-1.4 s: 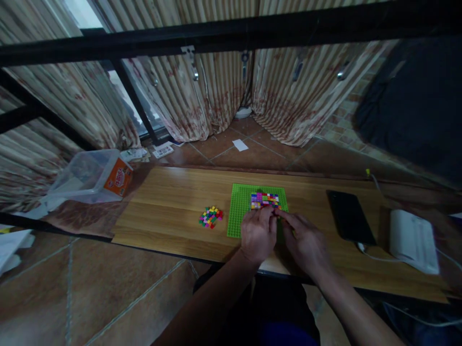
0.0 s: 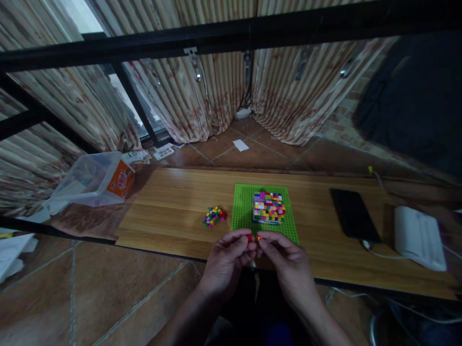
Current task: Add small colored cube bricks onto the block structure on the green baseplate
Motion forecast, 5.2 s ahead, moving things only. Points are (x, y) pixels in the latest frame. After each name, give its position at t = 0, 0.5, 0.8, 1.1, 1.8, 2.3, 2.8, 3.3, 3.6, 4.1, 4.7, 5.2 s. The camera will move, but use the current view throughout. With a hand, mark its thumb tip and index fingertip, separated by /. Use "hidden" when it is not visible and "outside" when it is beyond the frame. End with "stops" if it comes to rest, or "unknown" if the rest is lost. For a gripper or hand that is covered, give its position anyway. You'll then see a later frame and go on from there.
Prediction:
small red brick: (250, 237) (260, 236) (261, 236) (261, 237) hidden hidden hidden hidden hidden hidden hidden hidden
left hand: (251, 239)/(250, 233) (261, 240)/(259, 235) (263, 240)/(262, 236) (263, 241)/(263, 239) (274, 231)/(275, 215) (279, 234)/(277, 211) (279, 235)/(277, 212) (279, 238)/(278, 213) (272, 238)/(270, 213) (234, 242)/(240, 234) (219, 241)/(225, 234) (219, 235)/(222, 226)
right hand: (263, 242)/(259, 236) (267, 244)/(265, 238) (268, 245)/(266, 239) (268, 245)/(265, 242) (282, 214)/(275, 212) (286, 211)/(282, 207) (280, 207)/(282, 203) (279, 209)/(282, 202) (290, 206)/(290, 203) (244, 237)/(237, 233) (225, 219)/(221, 217) (229, 225)/(225, 221)

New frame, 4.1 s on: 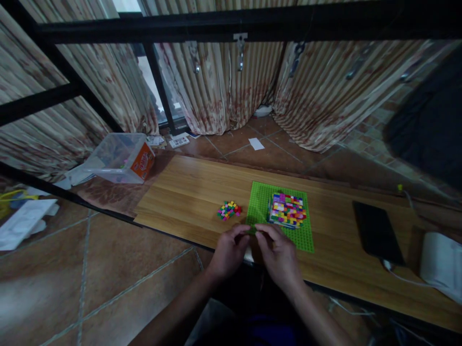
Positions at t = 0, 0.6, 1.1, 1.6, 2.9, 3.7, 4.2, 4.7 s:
left hand: (248, 237)/(254, 230) (233, 233)/(239, 228) (233, 228)/(235, 220) (240, 214)/(242, 215) (275, 233)/(274, 228) (278, 232)/(276, 227) (292, 217)/(296, 217) (295, 213)/(298, 208)
right hand: (259, 234)/(252, 229) (239, 213)/(234, 211) (244, 220)/(240, 216) (257, 232)/(253, 229) (278, 235)/(277, 226) (280, 231)/(278, 224) (318, 230)/(313, 226) (321, 220)/(317, 217)

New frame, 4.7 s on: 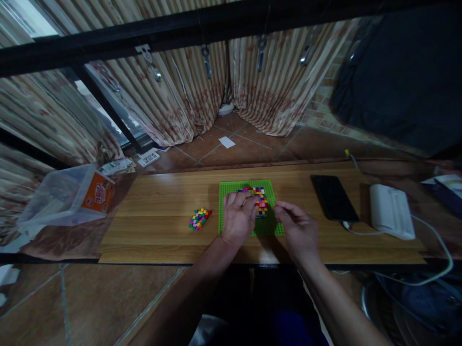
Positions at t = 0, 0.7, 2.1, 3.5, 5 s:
left hand: (257, 206)/(260, 200) (254, 207)/(254, 191) (200, 236)/(198, 208) (260, 235)/(254, 207) (260, 237)/(254, 209)
right hand: (277, 206)/(276, 204) (258, 200)/(260, 192) (209, 226)/(205, 229) (255, 208)/(251, 210) (255, 202)/(261, 195)

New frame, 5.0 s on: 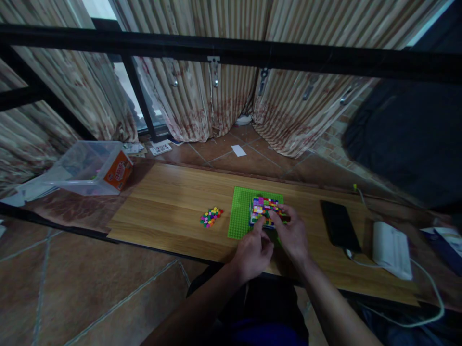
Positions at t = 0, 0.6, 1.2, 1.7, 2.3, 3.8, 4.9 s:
small red brick: hidden (221, 211) (221, 213) (229, 236) (255, 237) (278, 219) (283, 220)
left hand: (271, 245)/(268, 218) (213, 237)/(215, 223) (206, 231)/(208, 218) (206, 231)/(209, 222) (210, 226)/(211, 227) (231, 232)/(234, 230) (232, 233)/(235, 231)
right hand: (272, 211)/(275, 206) (244, 235)/(238, 231) (224, 214)/(218, 216) (231, 238)/(228, 238) (257, 241)/(253, 237) (278, 220)/(281, 220) (284, 221)/(282, 221)

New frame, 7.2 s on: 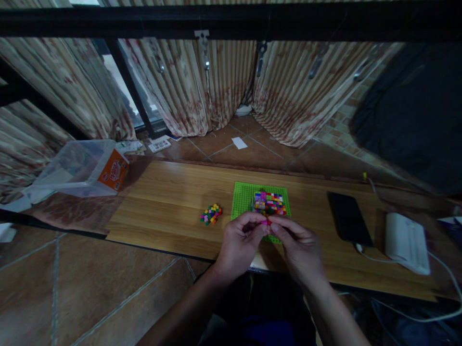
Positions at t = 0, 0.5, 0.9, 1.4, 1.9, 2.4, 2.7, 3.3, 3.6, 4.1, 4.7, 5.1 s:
small red brick: (269, 222) (270, 223) (271, 225) (275, 230) (272, 231) hidden hidden hidden hidden hidden hidden hidden
small magenta brick: (265, 223) (266, 224) (268, 226) (270, 229) (267, 232) (266, 221) hidden hidden hidden hidden hidden hidden
left hand: (270, 227)/(271, 224) (269, 228)/(271, 225) (270, 230)/(273, 227) (272, 233)/(275, 230) (267, 235)/(275, 236) (269, 224)/(268, 225) (265, 212)/(269, 213) (265, 210)/(268, 210) (264, 212)/(264, 208) (253, 218)/(252, 208) (216, 226)/(219, 198) (217, 224)/(222, 204)
right hand: (273, 226)/(269, 219) (269, 227)/(269, 219) (270, 231)/(274, 227) (278, 234)/(274, 229) (274, 233)/(276, 213) (271, 224)/(275, 214) (289, 221)/(289, 218) (282, 207)/(283, 199) (272, 206)/(276, 197) (274, 208)/(278, 199) (221, 215)/(217, 208) (224, 219)/(219, 218)

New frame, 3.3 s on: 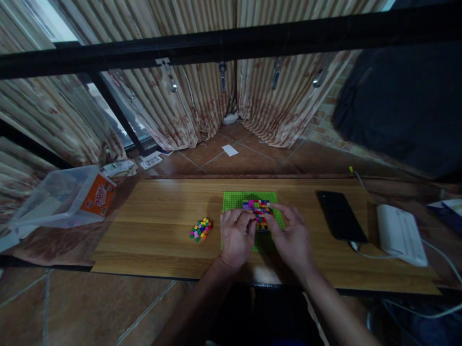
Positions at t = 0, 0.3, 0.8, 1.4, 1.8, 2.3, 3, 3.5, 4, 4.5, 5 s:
small red brick: hidden hidden hidden hidden (213, 231) (249, 228) (252, 220) hidden hidden hidden hidden
left hand: (253, 220)/(256, 219) (253, 222)/(252, 218) (241, 230)/(240, 220) (207, 242)/(207, 212) (207, 240)/(210, 218) (209, 237)/(208, 220) (258, 250)/(253, 220) (267, 257)/(251, 219) (267, 257)/(252, 220) (268, 258)/(254, 220) (262, 261)/(254, 223)
right hand: (268, 216)/(269, 207) (259, 215)/(264, 204) (261, 217)/(265, 207) (211, 230)/(207, 222) (214, 234)/(209, 233) (251, 230)/(248, 228) (256, 222)/(254, 218) (260, 225)/(252, 220) (256, 222)/(251, 220) (259, 224)/(253, 219) (261, 229)/(252, 219)

